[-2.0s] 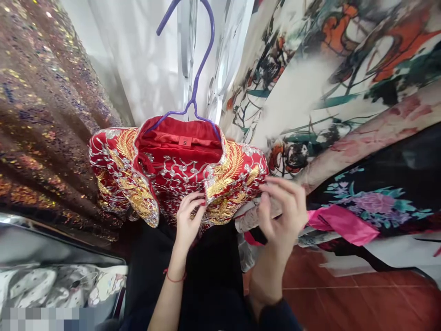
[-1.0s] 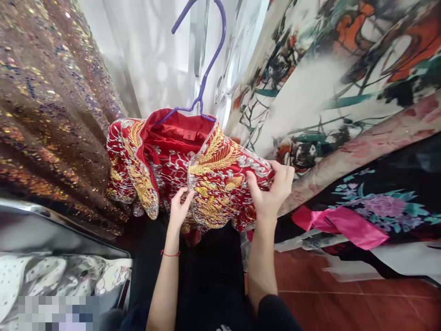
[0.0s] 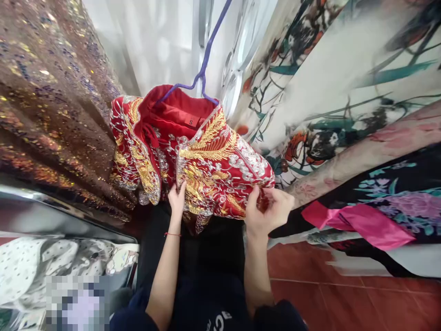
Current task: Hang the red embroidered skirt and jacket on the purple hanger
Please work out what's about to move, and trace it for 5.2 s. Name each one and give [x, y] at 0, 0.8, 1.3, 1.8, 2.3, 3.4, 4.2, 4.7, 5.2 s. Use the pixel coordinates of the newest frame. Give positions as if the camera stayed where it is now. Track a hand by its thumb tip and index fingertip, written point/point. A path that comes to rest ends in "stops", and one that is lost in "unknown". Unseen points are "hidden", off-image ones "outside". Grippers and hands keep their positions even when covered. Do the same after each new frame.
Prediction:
red and gold embroidered jacket: [193, 164] [203, 171] [201, 168] [203, 163] [201, 164] [202, 162] [197, 164] [198, 167] [201, 164]
left hand: [185, 185]/[182, 186] [159, 210]/[158, 223] [200, 204]/[201, 210] [196, 198]/[194, 201] [172, 201]/[175, 202] [187, 218]/[188, 215] [188, 217]/[187, 215] [188, 221]/[187, 218] [184, 228]/[181, 223]
right hand: [253, 190]/[258, 193] [146, 161]/[148, 170] [206, 152]/[207, 163] [208, 184]/[206, 170] [195, 212]/[195, 216] [191, 222]/[192, 216] [192, 220]/[196, 210] [192, 221]/[195, 210] [187, 226]/[191, 214]

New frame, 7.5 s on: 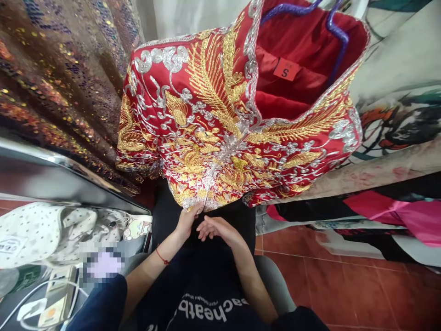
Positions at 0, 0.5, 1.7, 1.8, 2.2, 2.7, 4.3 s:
red and gold embroidered jacket: [233, 124] [234, 125] [234, 126] [235, 127] [233, 128] [233, 140] [237, 138]
left hand: [204, 203]/[200, 205] [206, 207]/[204, 206] [205, 200]/[204, 203] [205, 200]/[204, 204] [201, 212]/[200, 222] [210, 181]/[209, 181] [230, 122]/[224, 108]
right hand: [204, 213]/[200, 228] [204, 206]/[206, 212] [206, 195]/[205, 200] [206, 193]/[205, 198] [226, 173]/[221, 180] [221, 180]/[218, 189] [245, 105]/[236, 135]

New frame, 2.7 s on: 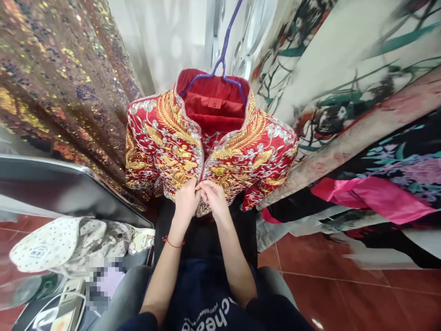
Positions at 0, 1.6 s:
left hand: [198, 188]/[199, 188] [200, 138]/[194, 130]
right hand: [200, 181]/[200, 191] [206, 126]/[209, 147]

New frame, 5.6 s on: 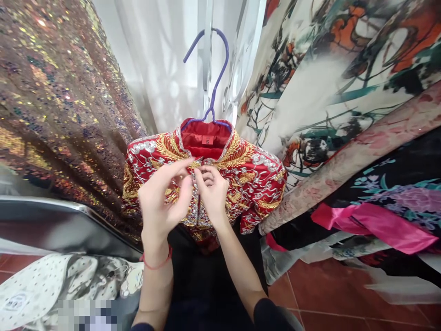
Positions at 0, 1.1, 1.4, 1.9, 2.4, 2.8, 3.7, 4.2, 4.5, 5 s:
red and gold embroidered jacket: [205, 179] [205, 178] [207, 178] [209, 179] [209, 175] [209, 174] [212, 172] [210, 177] [206, 175] [221, 189]
red embroidered skirt: hidden hidden hidden [199, 172] [199, 172] [199, 172] [199, 172] [199, 172] [199, 172] [186, 190]
left hand: [191, 172]/[197, 158] [194, 163]/[194, 162] [197, 170]/[179, 157] [186, 203]/[187, 213] [196, 211]/[194, 220] [189, 210]/[190, 219] [159, 209]/[160, 225] [176, 197]/[181, 184] [151, 176]/[145, 163] [158, 159]/[144, 162]
right hand: [196, 170]/[197, 173] [200, 177]/[200, 188] [201, 191]/[201, 201] [200, 208]/[199, 216] [201, 217]/[200, 222] [199, 221]/[198, 225] [198, 224]/[199, 230] [220, 153]/[237, 144] [227, 147]/[235, 151] [228, 150]/[235, 153]

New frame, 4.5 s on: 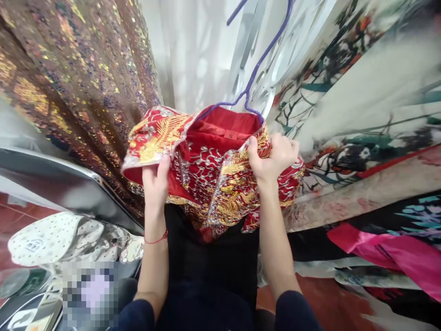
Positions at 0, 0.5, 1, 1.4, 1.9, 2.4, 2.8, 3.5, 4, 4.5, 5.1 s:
red and gold embroidered jacket: [220, 165] [233, 183] [248, 193] [258, 205] [286, 207] [262, 293] [248, 264] [243, 275] [220, 329] outside [237, 297]
red embroidered skirt: [201, 170] [196, 177] [203, 188] [197, 212] [186, 231] hidden hidden hidden hidden hidden hidden
left hand: [163, 155]/[159, 141] [173, 139]/[158, 140] [162, 133]/[149, 149] [158, 136]/[146, 154] [152, 140]/[149, 152] [168, 190]/[161, 166] [221, 304]/[216, 287] [189, 294]/[196, 304] [155, 271]/[172, 263] [216, 305]/[202, 255] [178, 218]/[190, 212]
right hand: [250, 138]/[256, 145] [251, 142]/[257, 147] [265, 148]/[267, 154] [278, 155]/[281, 163] [408, 153]/[413, 182] [315, 296]/[301, 289] outside [278, 230]/[270, 210] outside unknown

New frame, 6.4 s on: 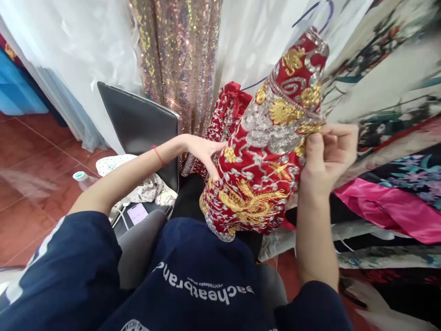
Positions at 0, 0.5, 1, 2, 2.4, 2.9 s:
red and gold embroidered jacket: [265, 156] [223, 130] [136, 106] [149, 110] stops
red embroidered skirt: [222, 120] [222, 120] [222, 120] [256, 152] [265, 144] [278, 132]
left hand: [215, 180]/[236, 166] [189, 103]/[195, 104] [101, 73]/[101, 75] [236, 108]/[239, 94] [233, 90]/[231, 100] [234, 105]/[239, 107]
right hand: [313, 134]/[312, 138] [238, 119]/[244, 118] [152, 135]/[158, 142] [190, 190]/[188, 191] [228, 163]/[223, 164] [245, 132]/[242, 126]

